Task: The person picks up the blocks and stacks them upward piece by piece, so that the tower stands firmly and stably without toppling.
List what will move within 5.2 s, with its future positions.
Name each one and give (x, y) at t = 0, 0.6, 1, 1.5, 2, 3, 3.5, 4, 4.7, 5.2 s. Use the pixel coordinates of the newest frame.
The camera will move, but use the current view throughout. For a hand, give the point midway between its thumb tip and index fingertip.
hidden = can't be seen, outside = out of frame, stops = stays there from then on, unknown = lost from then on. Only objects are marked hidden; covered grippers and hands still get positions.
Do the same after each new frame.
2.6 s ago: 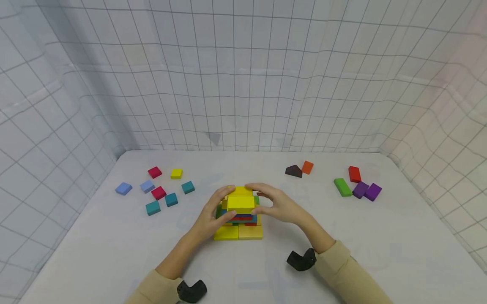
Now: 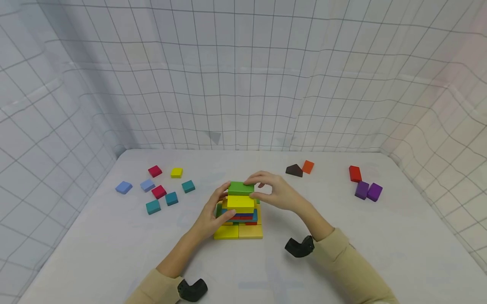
red rectangular block: (355, 173) (355, 173) (355, 173) (355, 173) (345, 175) (269, 184) (245, 200) (242, 199) stops
left hand: (225, 196) (225, 197) (225, 197) (225, 197) (225, 197) (225, 197) (225, 197) (225, 197) (224, 195) (215, 190)
right hand: (240, 191) (257, 179) (330, 166) (345, 176) (340, 179) (269, 189) (245, 206) (242, 205) (242, 197) (242, 196)

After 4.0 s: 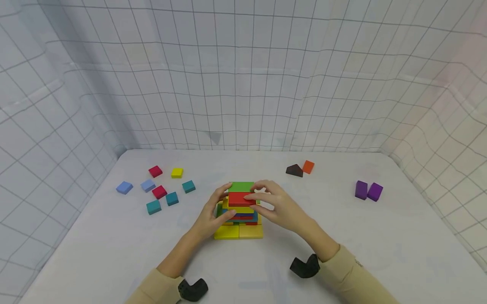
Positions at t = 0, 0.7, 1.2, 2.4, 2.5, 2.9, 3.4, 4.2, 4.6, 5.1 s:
teal square block: (189, 186) (189, 186) (189, 186) (195, 179) (203, 174) (232, 183) stops
left hand: (225, 197) (225, 195) (216, 190) (188, 181) (195, 178) (222, 185) (226, 187) (173, 188) (166, 198) (169, 200)
right hand: (242, 205) (242, 197) stops

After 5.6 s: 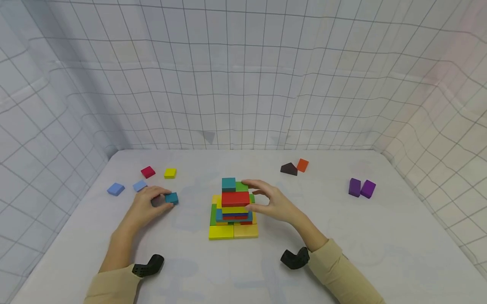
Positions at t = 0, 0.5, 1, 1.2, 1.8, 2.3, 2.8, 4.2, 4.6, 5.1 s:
teal square block: (171, 198) (211, 173) (243, 180) (243, 181) stops
teal square block: (145, 208) (145, 208) (145, 208) (145, 208) (145, 208) (145, 208) (145, 208) (184, 195) (223, 199) (229, 195)
left hand: (164, 198) (203, 175) (235, 182) (236, 183) (232, 184) (231, 184) (225, 181) (177, 199) (216, 202) (223, 200)

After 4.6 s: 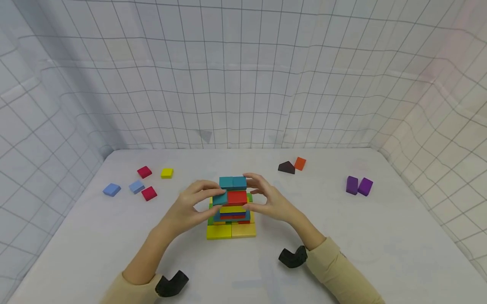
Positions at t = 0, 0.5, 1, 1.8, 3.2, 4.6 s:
yellow square block: (167, 173) (167, 173) (167, 173) (167, 173) (171, 185) (240, 193)
left hand: (214, 202) (221, 199) (221, 199) (171, 178) (165, 186) (237, 197)

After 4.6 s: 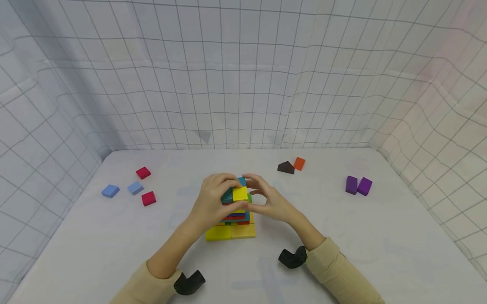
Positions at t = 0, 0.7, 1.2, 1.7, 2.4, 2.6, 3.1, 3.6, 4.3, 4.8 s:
crimson square block: (148, 198) (148, 198) (148, 198) (148, 198) (148, 198) (149, 199) (149, 199) (157, 197) (220, 178) (225, 179)
left hand: (236, 197) (223, 191) (220, 193) (220, 193) (205, 186) (177, 185) (146, 201) (152, 197) (214, 179) (220, 180)

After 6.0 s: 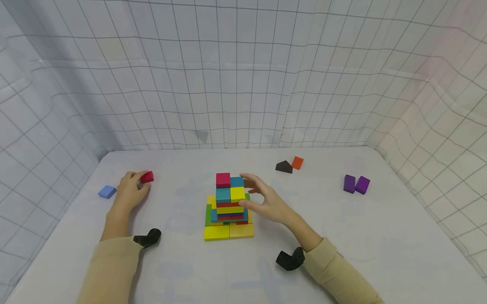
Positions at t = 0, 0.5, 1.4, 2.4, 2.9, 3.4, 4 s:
crimson square block: (147, 177) (154, 176) (236, 177) stops
light blue square block: (131, 188) (131, 188) (131, 188) (131, 188) (131, 188) (133, 190) (177, 174)
left hand: (140, 178) (149, 174) (232, 178) (230, 179) (161, 169) (130, 187) (170, 178)

